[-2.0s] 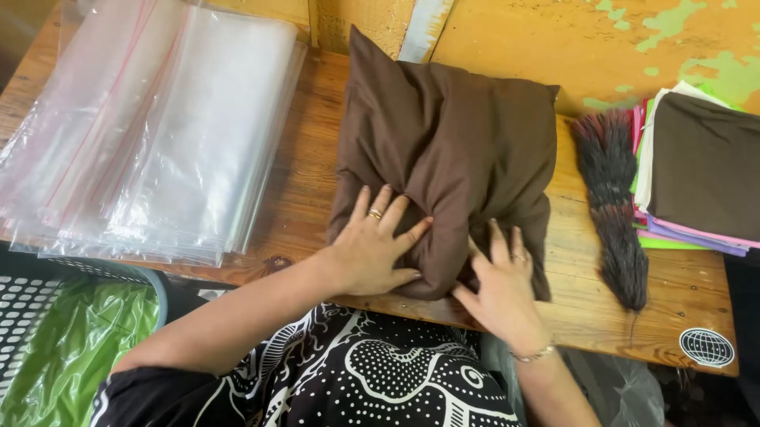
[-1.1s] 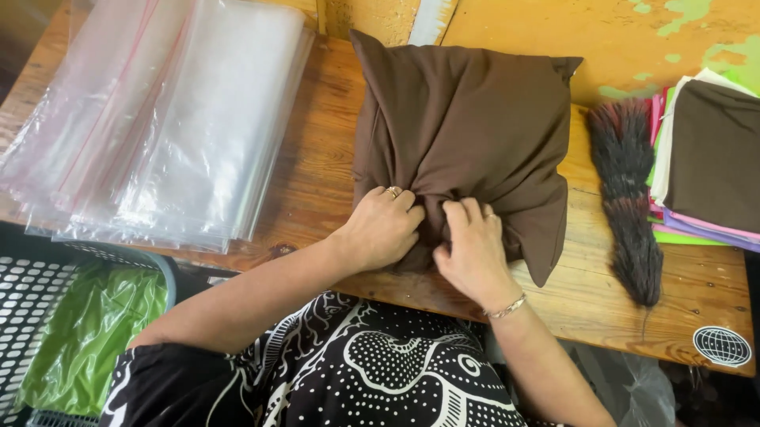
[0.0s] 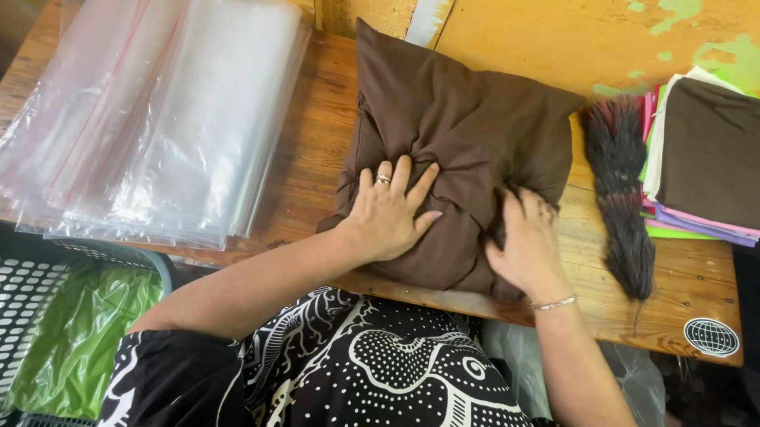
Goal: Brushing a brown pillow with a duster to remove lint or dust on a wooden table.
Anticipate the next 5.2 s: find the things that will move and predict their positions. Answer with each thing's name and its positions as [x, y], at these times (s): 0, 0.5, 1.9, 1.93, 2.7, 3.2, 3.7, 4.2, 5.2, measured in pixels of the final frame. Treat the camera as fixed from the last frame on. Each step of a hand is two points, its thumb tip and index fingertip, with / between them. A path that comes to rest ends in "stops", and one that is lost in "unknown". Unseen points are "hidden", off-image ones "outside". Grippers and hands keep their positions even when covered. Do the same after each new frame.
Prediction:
brown pillow: [458, 172] [462, 187] [459, 212] [460, 211] [457, 203] [469, 217] [474, 208] [463, 220] [456, 207]
left hand: [436, 216]/[434, 168] [413, 237]/[414, 185] [453, 208]/[455, 168] [454, 214]/[460, 172] [428, 196]/[449, 153] [453, 223]/[457, 193] [459, 216]/[458, 192] [432, 172]/[441, 144] [459, 156]/[445, 104]
right hand: [486, 243]/[503, 191] [516, 254]/[553, 209] [540, 236]/[555, 204] [522, 236]/[538, 202] [492, 264]/[517, 233] [554, 215]/[576, 184] [507, 190]/[521, 166] [547, 197]/[559, 168] [511, 148]/[523, 142]

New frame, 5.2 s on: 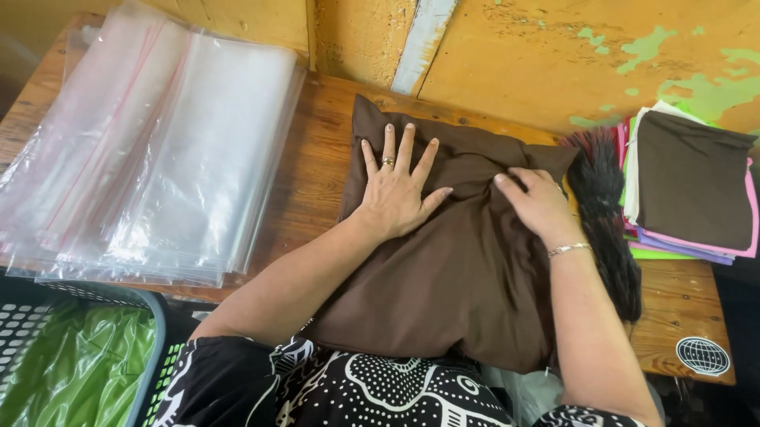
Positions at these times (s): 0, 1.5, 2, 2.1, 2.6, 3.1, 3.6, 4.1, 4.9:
brown pillow: [449, 237] [466, 254] [462, 242] [459, 236] [456, 240] [457, 223] [452, 252] [440, 242] [432, 249]
left hand: [450, 190]/[435, 142] [438, 248]/[418, 214] [458, 254]/[448, 202] [433, 236]/[419, 185] [403, 231]/[399, 171] [435, 302]/[437, 243] [440, 249]/[442, 203] [439, 218]/[420, 202] [449, 202]/[454, 168]
right hand: [498, 179]/[509, 173] [546, 296]/[550, 257] [482, 270]/[496, 223] [494, 260]/[520, 210] [523, 274]/[557, 227] [472, 308]/[487, 256] [505, 260]/[513, 216] [477, 239]/[487, 199] [477, 218]/[489, 178]

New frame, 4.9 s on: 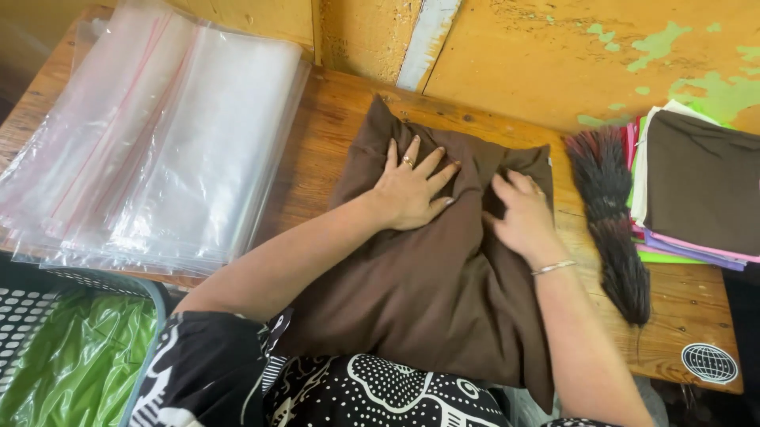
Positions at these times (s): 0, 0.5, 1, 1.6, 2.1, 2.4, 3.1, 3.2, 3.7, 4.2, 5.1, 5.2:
brown pillow: [433, 247] [431, 263] [428, 257] [453, 202] [452, 214] [457, 199] [453, 198] [464, 185] [454, 216] [450, 213] [472, 206] [467, 208]
left hand: [450, 200]/[457, 166] [444, 219]/[439, 203] [437, 178]/[439, 171] [456, 266]/[460, 202] [426, 239]/[430, 188] [453, 288]/[459, 228] [429, 299]/[441, 230] [444, 286]/[451, 221] [425, 241]/[429, 173] [428, 206]/[405, 191] [429, 219]/[415, 206] [404, 212]/[391, 194]
right hand: [479, 216]/[492, 177] [485, 229]/[495, 198] [513, 200]/[512, 185] [463, 277]/[464, 210] [517, 267]/[543, 224] [452, 291]/[459, 251] [468, 309]/[473, 262] [466, 280]/[467, 244] [526, 291]/[539, 228] [488, 244]/[490, 227] [500, 268]/[508, 232] [523, 271]/[545, 219]

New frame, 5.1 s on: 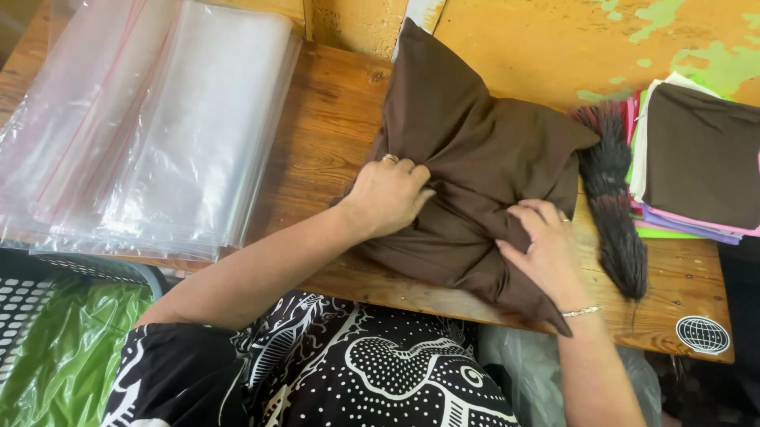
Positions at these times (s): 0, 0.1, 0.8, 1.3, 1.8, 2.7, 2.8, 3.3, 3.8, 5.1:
brown pillow: [473, 184] [467, 186] [467, 174] [469, 173] [471, 178] [468, 188] [472, 193] [448, 223] [443, 242] [423, 181]
left hand: [429, 197]/[415, 184] [404, 190]/[390, 173] [388, 201]/[397, 187] [414, 262]/[424, 232] [374, 235]/[383, 231] [456, 226]/[443, 183] [432, 220]/[417, 193] [465, 172]/[459, 136] [455, 179]/[446, 173] [423, 167]/[409, 129]
right hand: [500, 247]/[509, 210] [524, 248]/[547, 197] [516, 258]/[526, 242] [481, 246]/[485, 227] [529, 242]/[551, 221] [477, 241]/[486, 194] [479, 247]/[496, 214] [480, 181]/[503, 146] [478, 177]/[495, 148] [440, 222]/[467, 180]

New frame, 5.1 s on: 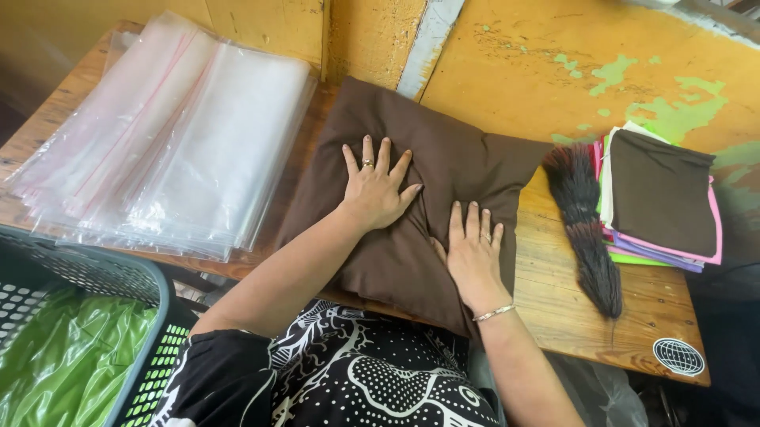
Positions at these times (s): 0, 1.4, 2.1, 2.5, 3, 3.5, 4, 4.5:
brown pillow: [418, 202] [430, 208] [437, 210] [433, 217] [430, 241] [428, 244] [428, 239] [425, 213]
left hand: [419, 187]/[407, 155] [440, 193]/[435, 158] [451, 188]/[440, 162] [454, 200]/[434, 176] [454, 195]/[445, 175] [441, 199]/[433, 186] [431, 185]/[412, 169] [452, 168]/[432, 118]
right hand: [433, 240]/[458, 204] [472, 237]/[465, 212] [458, 187]/[469, 169] [470, 183]/[483, 190] [463, 213]/[476, 190] [459, 212]/[467, 200] [499, 254]/[546, 230] [572, 210]/[607, 201]

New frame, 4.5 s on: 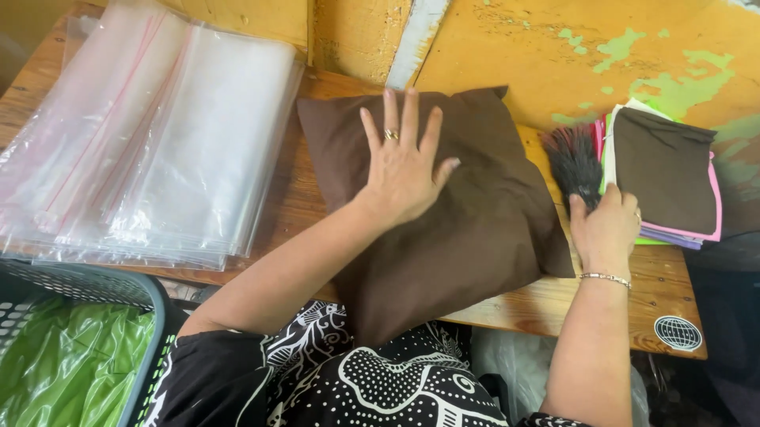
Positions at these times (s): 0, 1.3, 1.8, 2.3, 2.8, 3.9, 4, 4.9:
brown pillow: [430, 208] [450, 212] [451, 211] [449, 214] [449, 213] [427, 226] stops
black and red duster: [587, 199] [418, 209] [456, 170] [568, 187] [582, 219] [448, 155] [427, 167] [495, 169]
left hand: [457, 160]/[435, 107] [463, 249]/[444, 164] [464, 245]/[447, 166] [460, 244]/[446, 186] [456, 233]/[434, 182] [431, 146]/[405, 116] [431, 150]/[402, 114] [439, 185]/[423, 141]
right hand: [576, 197]/[611, 186] [446, 252]/[443, 238] [474, 216]/[474, 197] [568, 205]/[573, 199] [582, 238]/[586, 229] [464, 194]/[468, 161] [446, 207]/[441, 177] [497, 192]/[503, 184]

